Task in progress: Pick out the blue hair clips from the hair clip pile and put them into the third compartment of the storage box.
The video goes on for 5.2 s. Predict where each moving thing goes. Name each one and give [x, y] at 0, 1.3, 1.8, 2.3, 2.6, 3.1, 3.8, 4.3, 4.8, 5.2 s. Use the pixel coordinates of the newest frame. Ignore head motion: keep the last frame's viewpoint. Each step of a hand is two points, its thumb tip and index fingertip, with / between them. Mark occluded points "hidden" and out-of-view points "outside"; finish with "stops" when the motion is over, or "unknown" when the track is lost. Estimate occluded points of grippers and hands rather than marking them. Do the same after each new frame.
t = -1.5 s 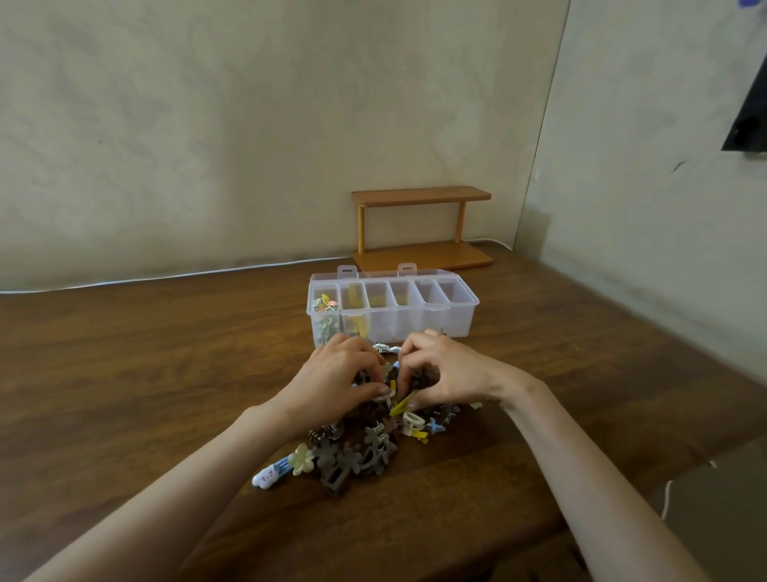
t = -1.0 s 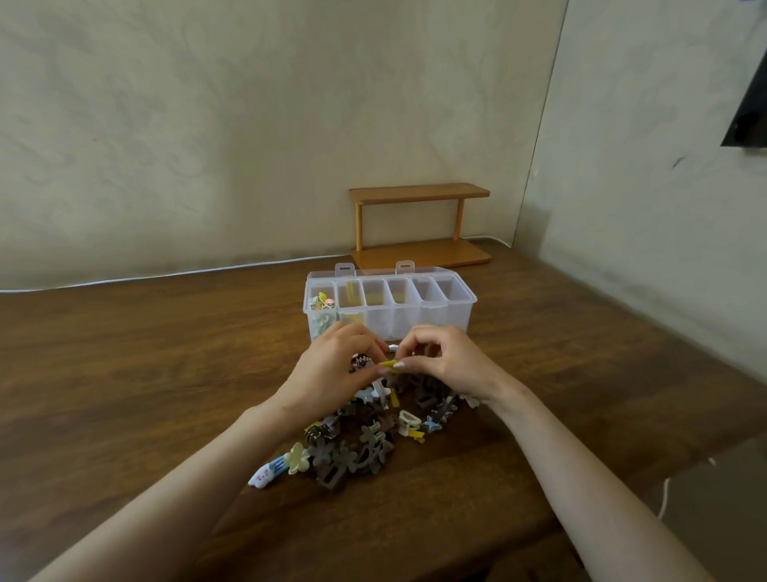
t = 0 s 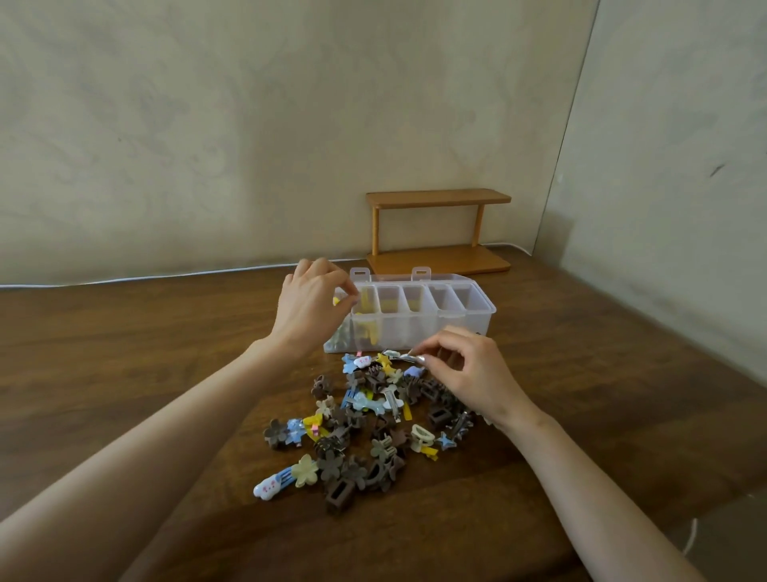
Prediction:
blue snap hair clip: [350, 396] hidden [342, 367] [364, 289] hidden hidden hidden hidden hidden hidden
yellow alligator hair clip: [407, 412] [369, 391] [376, 402] [379, 380] [388, 354] [392, 336] [362, 296] hidden hidden hidden
left hand: [356, 291]/[353, 288] [352, 393]/[349, 387] [338, 351]/[331, 345] [359, 274]/[351, 271] [361, 294]/[358, 292] [320, 326]/[324, 324] [294, 351]/[307, 346] [300, 354]/[314, 350] [330, 375]/[322, 370] [313, 436]/[335, 412]
right hand: [419, 357]/[412, 356] [365, 390]/[352, 384] [370, 398]/[375, 387] [375, 370]/[379, 367] [391, 350]/[388, 349] [413, 330]/[401, 327] [377, 288]/[361, 286] [392, 314]/[383, 309] [386, 344]/[377, 341] [386, 341]/[379, 339]

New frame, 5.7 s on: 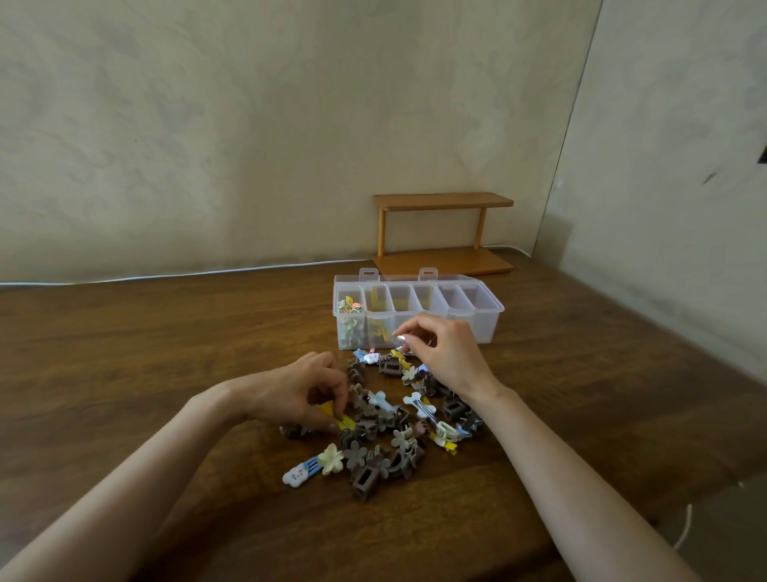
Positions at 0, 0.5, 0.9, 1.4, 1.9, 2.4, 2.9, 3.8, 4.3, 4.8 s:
yellow snap hair clip: [345, 422] [353, 420] [340, 380] [366, 282] [376, 311] stops
white cloud hair clip: [372, 358] [372, 358] [372, 358] [372, 358] [372, 358] [377, 357] hidden hidden [352, 353] [355, 359]
periwinkle blue flower hair clip: [426, 366] [426, 366] [426, 366] [426, 366] [426, 366] [426, 366] [426, 366] [413, 367] [405, 362] [408, 387]
left hand: [344, 428]/[349, 412] [352, 421]/[356, 403] [336, 367]/[334, 362] [359, 266]/[359, 264] [373, 275]/[375, 272] [409, 360]/[412, 353] [395, 399]/[412, 351] [372, 391]/[370, 379] [344, 354]/[357, 349] [332, 360]/[353, 364]
right hand: [402, 336]/[395, 335] [404, 334]/[396, 334] [408, 332]/[400, 332] [417, 325]/[407, 322] [425, 318]/[417, 314] [442, 360]/[430, 359] [439, 372]/[428, 359] [419, 373]/[418, 363] [413, 366]/[408, 364] [419, 363]/[396, 373]

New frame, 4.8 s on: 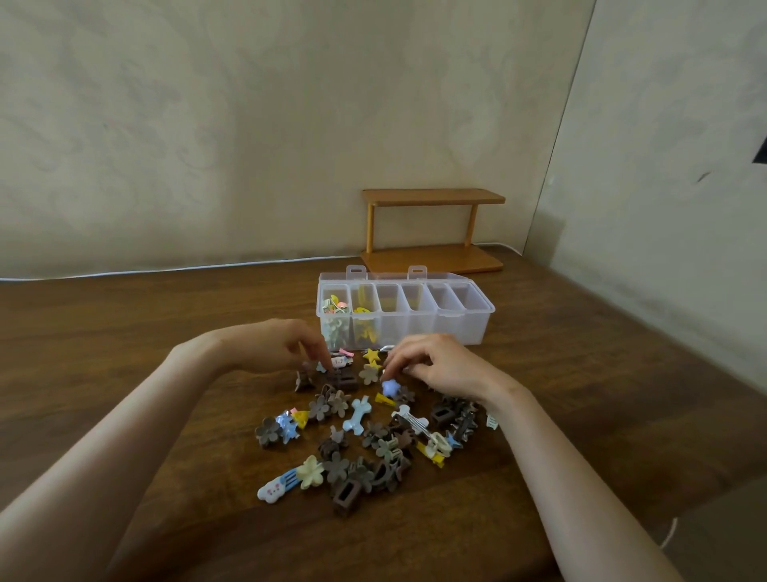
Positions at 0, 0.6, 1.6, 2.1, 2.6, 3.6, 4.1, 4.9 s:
yellow star hair clip: [372, 356] [372, 356] [400, 320] [392, 281] [391, 300] [390, 332] stops
white cloud hair clip: [339, 361] [339, 361] [345, 365] [356, 361] [366, 345] [389, 278] hidden hidden
white and pale blue hair clip: [402, 356] [402, 356] [402, 356] [402, 356] [402, 356] [402, 356] [398, 364] [412, 315]
small pale blue metal clip: hidden hidden hidden hidden hidden hidden [341, 348] [356, 352]
left hand: [314, 364]/[337, 367] [335, 355]/[319, 354] [333, 355]/[335, 352] [344, 348]/[350, 346] [348, 335]/[358, 340] [338, 356]/[335, 346] [348, 349]/[337, 338] [353, 348]/[351, 340]
right hand: [406, 366]/[382, 376] [398, 359]/[377, 354] [412, 329]/[411, 318] [400, 285]/[401, 278] [393, 334]/[372, 321] [398, 273]/[395, 270] [404, 343]/[382, 349] [413, 314]/[408, 297]

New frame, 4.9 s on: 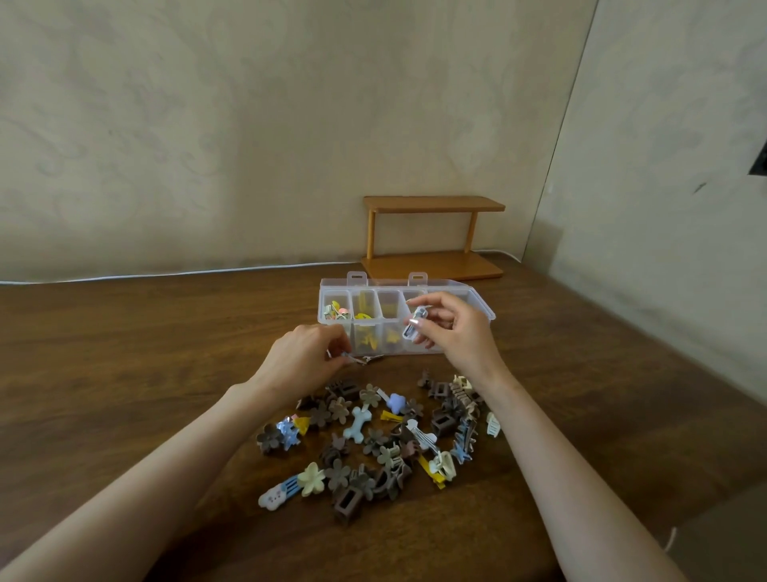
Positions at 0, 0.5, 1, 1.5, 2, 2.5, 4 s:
white and pale blue hair clip: [415, 323] [391, 303] hidden hidden hidden hidden hidden
small pale blue metal clip: [357, 359] [358, 355] [371, 354] [405, 314] hidden hidden hidden
left hand: [354, 355]/[353, 346] [358, 354]/[360, 344] [369, 349]/[371, 348] [347, 356]/[357, 348] [337, 357]/[347, 346] stops
right hand: [414, 320]/[410, 304] [395, 294]/[391, 278] [376, 353]/[371, 346] [414, 310]/[410, 304] [393, 320]/[383, 316] [377, 360]/[374, 355] [355, 367]/[361, 360]

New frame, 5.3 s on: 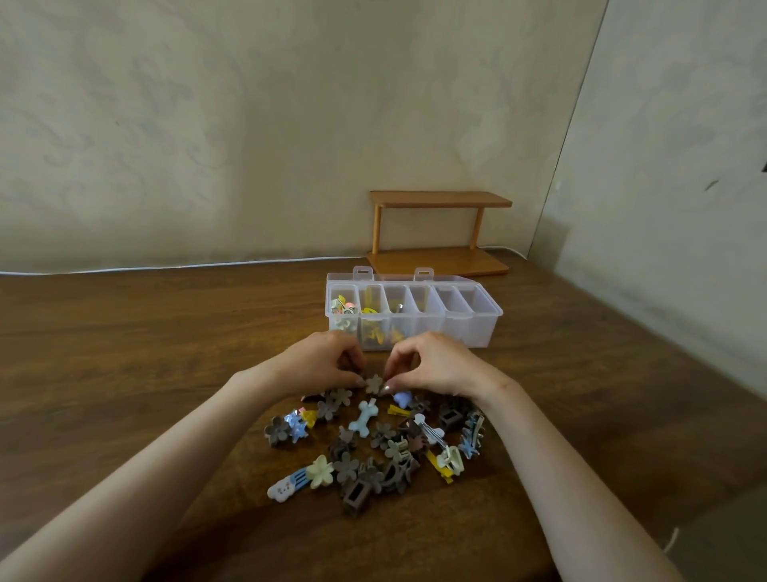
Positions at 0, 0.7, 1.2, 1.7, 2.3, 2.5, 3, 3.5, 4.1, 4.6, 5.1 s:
periwinkle blue flower hair clip: [403, 397] [405, 351] [405, 294] hidden hidden hidden hidden hidden hidden hidden hidden
light blue bone hair clip: [363, 418] [363, 420] [362, 409] [366, 379] [368, 357] [371, 357] [404, 283] [396, 320] hidden hidden hidden
left hand: [366, 377]/[368, 363] [380, 402]/[373, 387] [378, 400]/[371, 389] [378, 368]/[370, 361] [373, 347]/[368, 334] [376, 349]/[372, 337] [366, 338]/[364, 336] [367, 339]/[366, 338] [378, 372]/[384, 363] [401, 404]/[398, 395] [392, 407]/[387, 401]
right hand: [380, 386]/[381, 376] [400, 332]/[398, 327] [409, 274]/[405, 271] [401, 307]/[392, 303] [368, 337]/[370, 338] [370, 338]/[371, 339] [407, 267]/[408, 271] [420, 283]/[418, 278] [453, 374]/[450, 369] [427, 407]/[420, 394] [426, 441]/[420, 417]

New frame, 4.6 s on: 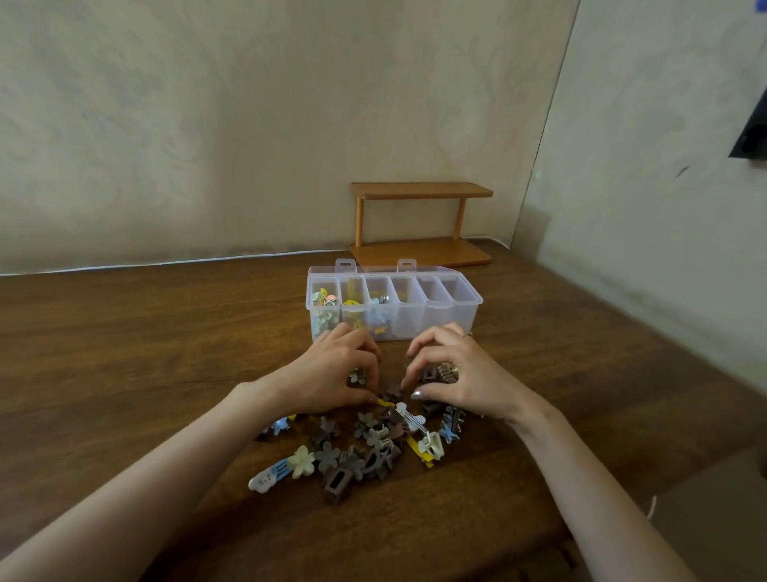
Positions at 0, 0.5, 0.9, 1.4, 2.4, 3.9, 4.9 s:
yellow bar hair clip: [385, 403] [372, 399] [375, 303] [376, 297] stops
striped bone hair clip: [410, 418] [411, 416] [417, 414] [416, 410] [422, 359] [380, 316] [380, 316]
left hand: [382, 394]/[380, 384] [374, 396]/[369, 391] [372, 304]/[366, 303] [372, 278]/[366, 278] [378, 339]/[379, 335] [367, 345]/[369, 339] [410, 429]/[411, 412]
right hand: [408, 395]/[401, 383] [408, 428]/[401, 405] [413, 439]/[397, 407] [416, 428]/[398, 397] [427, 345]/[418, 337] [443, 310]/[435, 292] [462, 407]/[435, 408]

